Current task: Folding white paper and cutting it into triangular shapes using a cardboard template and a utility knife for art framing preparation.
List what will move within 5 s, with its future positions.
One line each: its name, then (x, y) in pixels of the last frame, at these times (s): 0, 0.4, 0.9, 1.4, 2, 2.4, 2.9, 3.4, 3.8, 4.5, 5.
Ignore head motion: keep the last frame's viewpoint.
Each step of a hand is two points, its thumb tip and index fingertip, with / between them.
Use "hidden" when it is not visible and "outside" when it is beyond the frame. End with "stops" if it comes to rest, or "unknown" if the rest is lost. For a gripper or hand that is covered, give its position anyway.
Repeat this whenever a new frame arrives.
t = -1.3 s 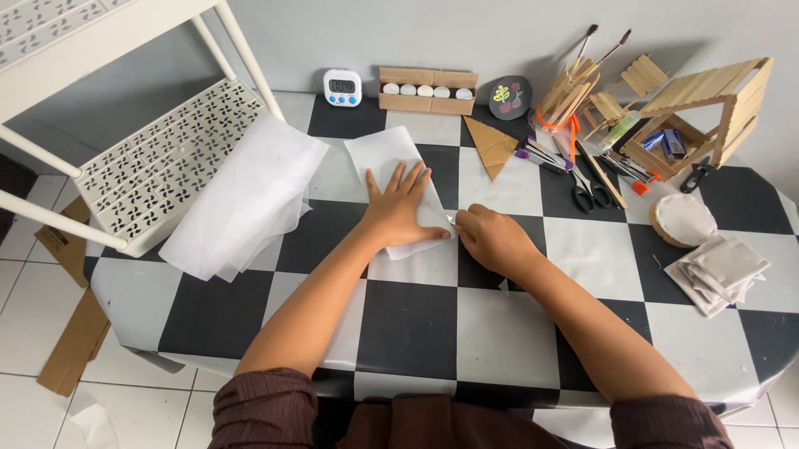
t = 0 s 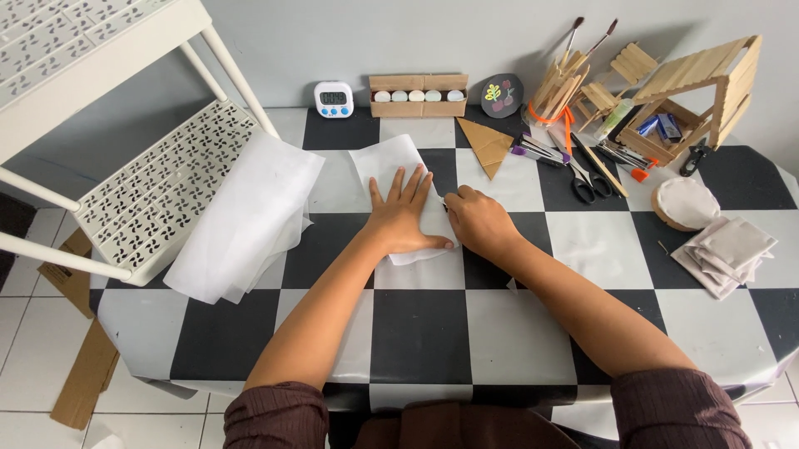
yellow utility knife: (444, 203) (439, 192) (433, 175) (420, 151) (470, 148) (546, 179) (557, 184) (557, 184) (557, 184) (530, 166) (545, 177)
translucent white paper piece: (399, 195) (398, 197) (397, 198) (397, 199) (400, 208) (414, 208) stops
white paper sheet: (392, 168) (389, 169) (384, 170) (380, 169) (390, 195) (401, 204) (400, 186) (270, 134) (263, 181) (277, 200) (270, 217)
stack of white paper sheets: (247, 217) (247, 217) (247, 217) (247, 217) (247, 217) (247, 217) (247, 217) (247, 217) (247, 217) (213, 246) (200, 248)
left hand: (452, 246)/(431, 177) (454, 246)/(427, 177) (453, 245)/(428, 178) (453, 246)/(427, 177) (440, 201)/(422, 166) (377, 175)/(378, 160) (363, 159)/(340, 123) (213, 132)/(211, 114) (243, 132)/(229, 121) (288, 195)/(281, 178) (253, 215)/(275, 210)
right hand: (456, 207)/(457, 215) (450, 191)/(450, 195) (442, 174)/(438, 174) (431, 152)/(429, 157) (482, 162)/(485, 156) (523, 169)/(520, 164) (492, 181)/(489, 181) (488, 180)/(487, 180) (488, 181)/(487, 181) (529, 175)/(527, 168) (549, 186)/(549, 174)

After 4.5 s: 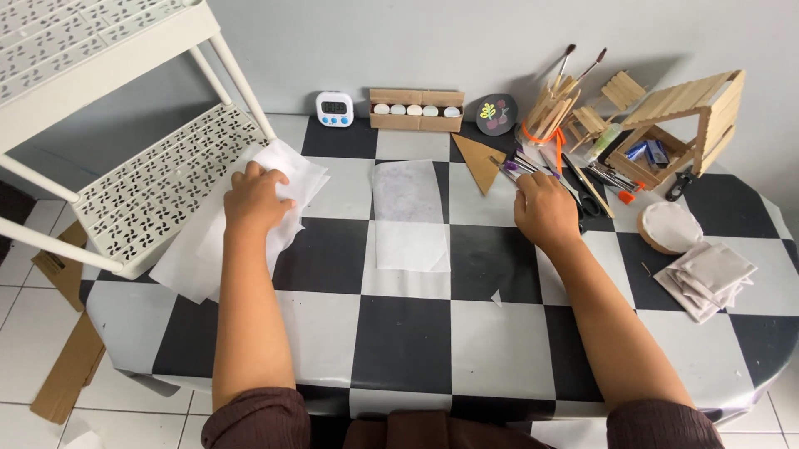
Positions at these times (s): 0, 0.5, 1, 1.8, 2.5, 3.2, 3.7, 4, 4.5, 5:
yellow utility knife: (524, 186) (538, 198) (560, 212) stops
triangular cardboard template: (479, 160) (479, 160) (479, 163) (453, 190) (434, 203) (429, 205) stops
translucent white paper piece: (409, 216) (409, 216) (409, 216) (436, 215) (430, 194) stops
white paper sheet: (277, 206) (270, 222) (241, 225) stops
left hand: (289, 201)/(283, 185) (253, 219)/(275, 216) (317, 195)/(335, 193) (410, 238)/(418, 217) (367, 202)/(378, 204) (364, 207)/(377, 210) (362, 207)/(377, 210) (362, 208)/(376, 210) (362, 208)/(376, 211) (351, 202)/(377, 207)
right hand: (524, 195)/(522, 188) (543, 207)/(543, 195) (475, 211)/(474, 194) (472, 216)/(472, 205) (455, 235)/(452, 220) (455, 239)/(447, 223) (455, 238)/(443, 221) stops

